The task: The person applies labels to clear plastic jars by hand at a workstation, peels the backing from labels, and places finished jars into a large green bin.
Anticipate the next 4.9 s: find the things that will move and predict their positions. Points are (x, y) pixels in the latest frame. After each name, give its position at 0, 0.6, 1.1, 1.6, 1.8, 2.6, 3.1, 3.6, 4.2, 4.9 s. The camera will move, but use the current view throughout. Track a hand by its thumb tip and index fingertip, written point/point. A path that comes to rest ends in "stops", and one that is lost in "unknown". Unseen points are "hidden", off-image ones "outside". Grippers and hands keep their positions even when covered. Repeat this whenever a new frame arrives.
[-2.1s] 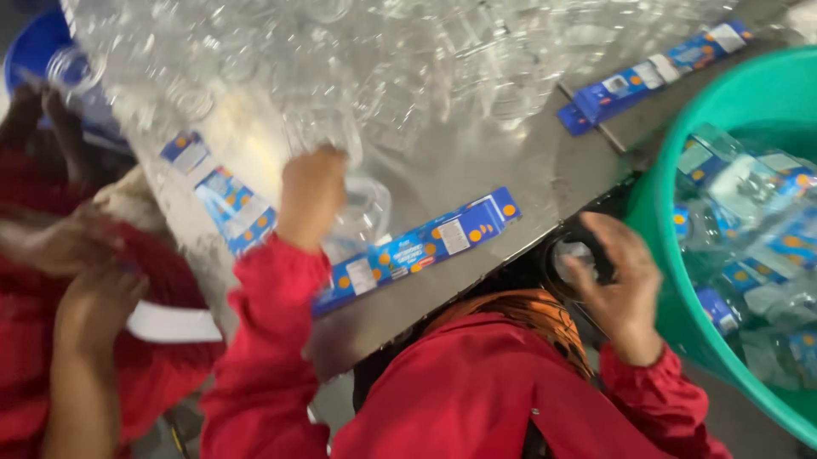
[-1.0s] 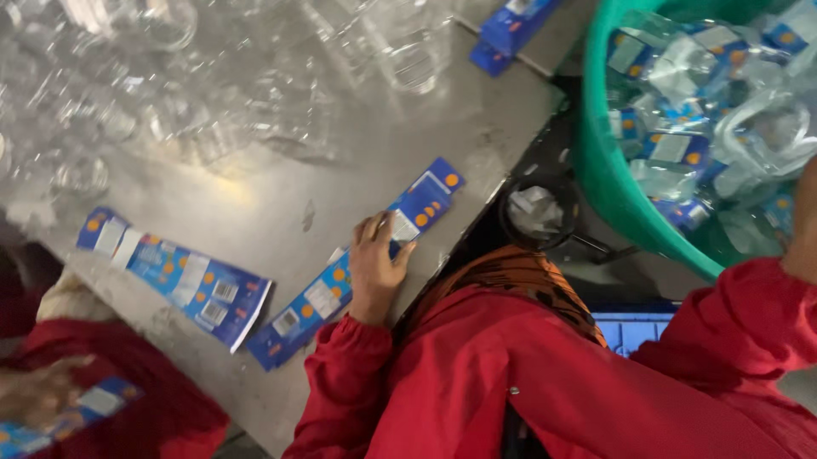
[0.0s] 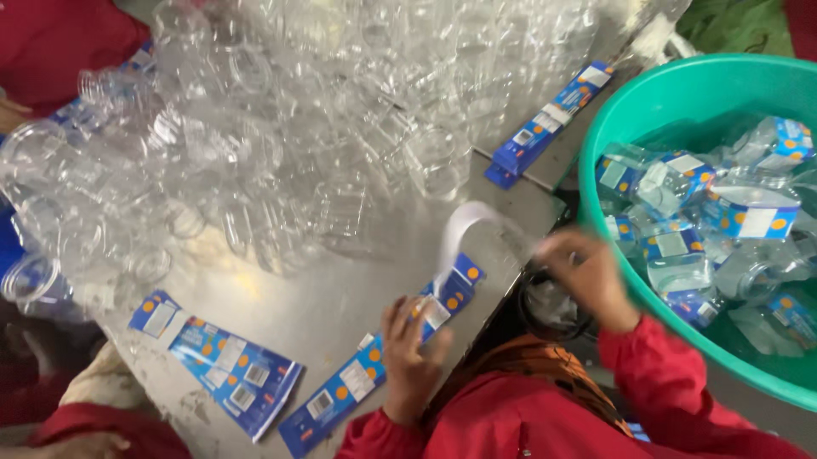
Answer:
clear plastic jar: (342, 210) (342, 210) (342, 210) (342, 210) (342, 210) (342, 210) (342, 210) (342, 210) (379, 243) (439, 352)
blue cracker label: (475, 219) (425, 345) (422, 344) (435, 339) (459, 323) (469, 373) (456, 344) (439, 308) (528, 313) (519, 367)
left hand: (436, 332)/(426, 303) (437, 341)/(438, 337) (441, 338)/(441, 328) (424, 342)/(422, 339) (400, 330)/(384, 313) (458, 365)/(456, 352) (445, 338)/(447, 333) (419, 296)/(420, 291) (404, 274)/(359, 231) (449, 367)/(448, 336)
right hand: (542, 259)/(541, 257) (450, 326)/(447, 327) (450, 328)/(448, 323) (470, 351)/(455, 323) (465, 322)/(465, 333) (468, 353)/(474, 349) (507, 295)/(498, 313) (489, 327)/(494, 298) (541, 298)/(535, 295) (502, 335)/(502, 330)

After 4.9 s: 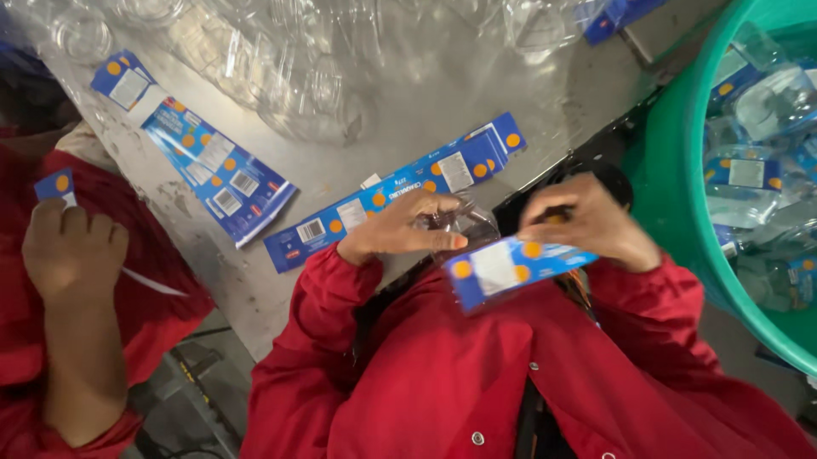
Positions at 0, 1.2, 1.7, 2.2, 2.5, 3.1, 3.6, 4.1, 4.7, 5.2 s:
clear plastic jar: (462, 229) (499, 171) (505, 201) (522, 192) (807, 175) (786, 299) stops
blue cracker label: (521, 265) (498, 177) (522, 203) (546, 187) outside (775, 301) stops
blue cracker label: (396, 191) (396, 191) (396, 191) (396, 191) (396, 191) (383, 202) (525, 218) (483, 237) (479, 247) (454, 203)
left hand: (460, 246)/(467, 213) (476, 175)/(458, 136) (501, 226)/(482, 169) (526, 236)/(512, 181) (453, 202)/(440, 150) (433, 190)/(438, 164) (488, 222)/(487, 204) (467, 219)/(462, 217) (472, 231)/(469, 224) (456, 224)/(463, 222)
right hand: (527, 231)/(529, 227) (509, 250)/(501, 243) (527, 236)/(539, 221) (588, 200)/(598, 137) (745, 174)/(800, 171) (481, 165)/(484, 147) (532, 214)/(528, 206) (488, 221)/(487, 213) (483, 216)/(479, 223) (466, 224)/(471, 220)

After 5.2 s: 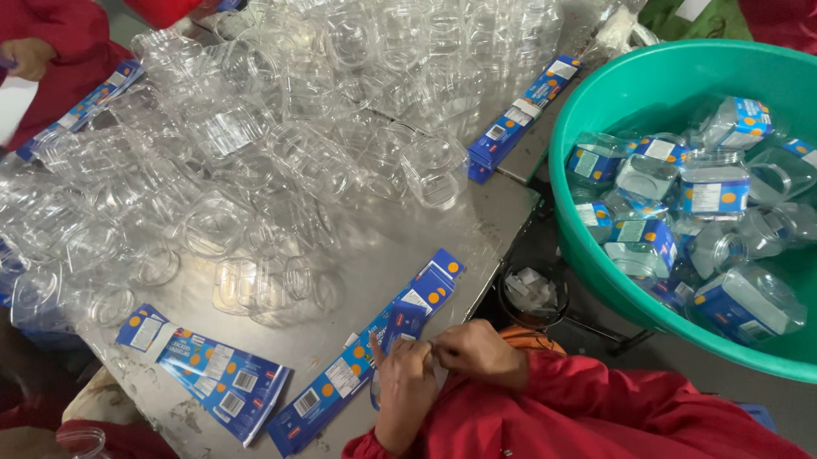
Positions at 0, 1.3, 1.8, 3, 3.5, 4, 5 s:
blue cracker label: (408, 338) (422, 342) (452, 346) (417, 344) (408, 345) (392, 328) (375, 354)
left hand: (426, 353)/(432, 349) (408, 347)/(405, 350) (430, 345)/(425, 322) (432, 337)/(431, 335) (419, 338)/(415, 335) (388, 321)/(389, 318) (342, 294)/(325, 267)
right hand: (439, 349)/(443, 343) (462, 309)/(456, 311) (453, 340)/(452, 338) (466, 297)/(463, 309) (474, 291)/(474, 301) (458, 350)/(459, 322) (477, 283)/(473, 284)

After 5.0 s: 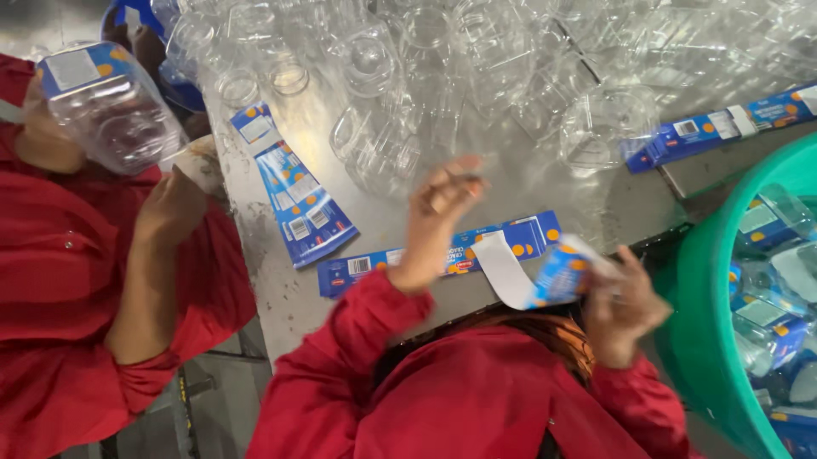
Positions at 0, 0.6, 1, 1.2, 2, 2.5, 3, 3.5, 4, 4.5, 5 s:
clear plastic jar: (431, 125) (462, 184) (474, 307) (485, 328) (545, 297) (535, 258) (545, 284) (550, 287) (549, 280) outside outside
blue cracker label: (539, 273) (695, 295) (610, 321) (566, 351) (542, 302) (531, 266) (554, 284) (565, 290) (559, 282) outside outside
left hand: (476, 194)/(475, 160) (453, 225)/(458, 162) (494, 254)/(466, 264) (500, 277)/(470, 288) (521, 303)/(529, 252) (512, 251)/(501, 237) (543, 309)/(527, 246) (554, 306)/(535, 246) (550, 298)/(537, 252) (492, 265)/(488, 228) (490, 257)/(492, 245)
right hand: (603, 268)/(600, 266) (727, 293)/(718, 290) (636, 295)/(637, 291) (576, 318)/(575, 313) (593, 282)/(590, 290) (534, 333)/(526, 325) (558, 322)/(570, 309) (566, 312)/(581, 297) (595, 284)/(616, 233) (646, 277)/(650, 267) (532, 252)/(543, 220)

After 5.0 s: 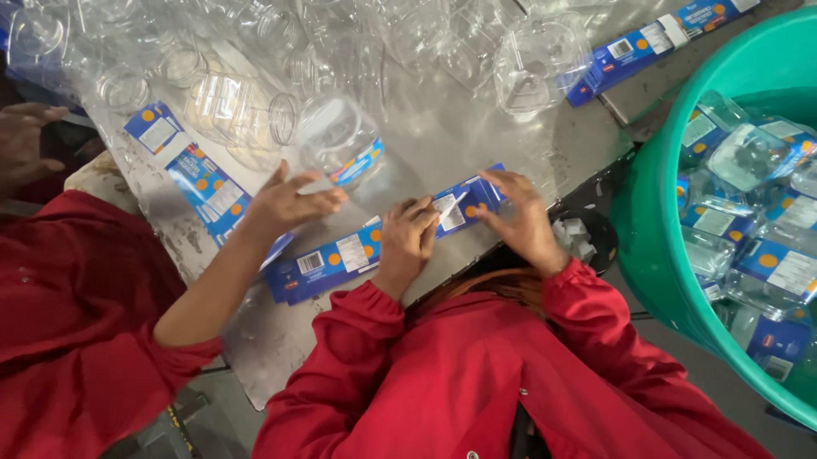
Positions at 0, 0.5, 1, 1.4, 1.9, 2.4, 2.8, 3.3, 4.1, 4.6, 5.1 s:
clear plastic jar: (539, 66) (539, 66) (539, 66) (539, 66) (539, 66) (539, 66) (539, 66) (539, 66) (539, 66) (516, 109) (452, 241)
blue cracker label: (389, 238) (544, 164) (442, 220) (488, 248) (477, 227) (481, 249) (493, 269) (482, 246) (578, 242) (570, 260) (572, 259)
left hand: (438, 224)/(438, 212) (443, 232)/(441, 195) (476, 255)/(477, 252) (464, 239)/(464, 236) (433, 220)/(425, 205) (409, 244)/(414, 237) (473, 259)/(476, 243) (460, 247)/(462, 241) (553, 156)/(547, 121) (522, 147)/(530, 72) (444, 232)/(418, 192)
right hand: (477, 211)/(480, 176) (628, 178)/(624, 180) (481, 258)/(486, 248) (544, 211)/(530, 221) (476, 254)/(469, 243) (519, 249)/(518, 241) (494, 252)/(496, 251) (524, 221)/(514, 220) (586, 233)/(586, 229) (587, 258)/(586, 251) (599, 241)/(596, 234)

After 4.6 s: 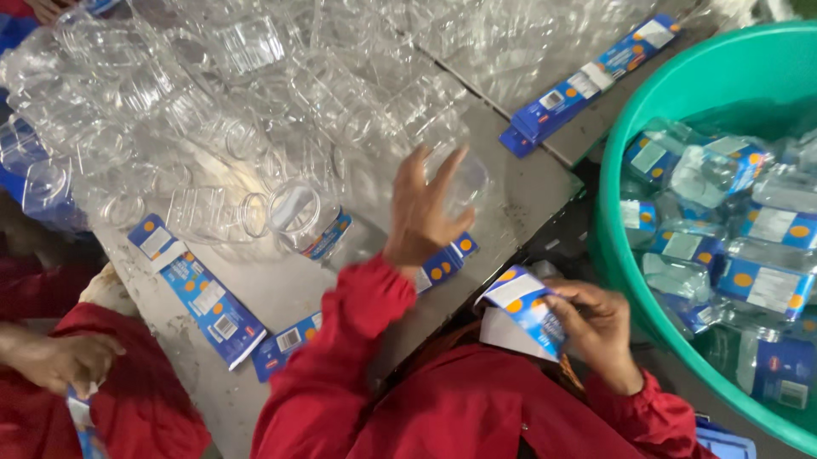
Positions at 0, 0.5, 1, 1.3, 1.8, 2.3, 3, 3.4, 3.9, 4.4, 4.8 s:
clear plastic jar: (453, 179) (414, 310) (430, 363) (437, 344) (458, 300) (440, 309) (438, 314) (555, 267) (690, 309) (690, 309) hidden
blue cracker label: (523, 312) (524, 313) (429, 375) (422, 354) (450, 307) (443, 312) (455, 308) (569, 267) (697, 313) (697, 313) hidden
clear plastic jar with blue label: (310, 221) (310, 221) (310, 221) (310, 221) (310, 221) (310, 221) (310, 221) (310, 221) (442, 277) (570, 299) (695, 321)
blue cracker label: (320, 341) (320, 341) (320, 341) (320, 341) (320, 341) (320, 341) (320, 341) (320, 341) (320, 341) (320, 341) (344, 333)
left hand: (467, 210)/(454, 149) (408, 301)/(377, 269) (418, 366)/(424, 328) (410, 354)/(417, 301) (421, 296)/(420, 270) (438, 327)/(423, 283) (464, 341)/(428, 285) (425, 314)/(414, 287) (439, 331)/(449, 315) (411, 318)/(393, 278) (398, 301)/(397, 289)
right hand: (551, 301)/(548, 294) (552, 286)/(548, 280) (446, 342)/(454, 329) (513, 333)/(512, 315) (501, 320)/(508, 304) (470, 355)/(467, 348) (482, 318)/(515, 245) (607, 282)/(623, 249) (489, 325)/(505, 297) unknown

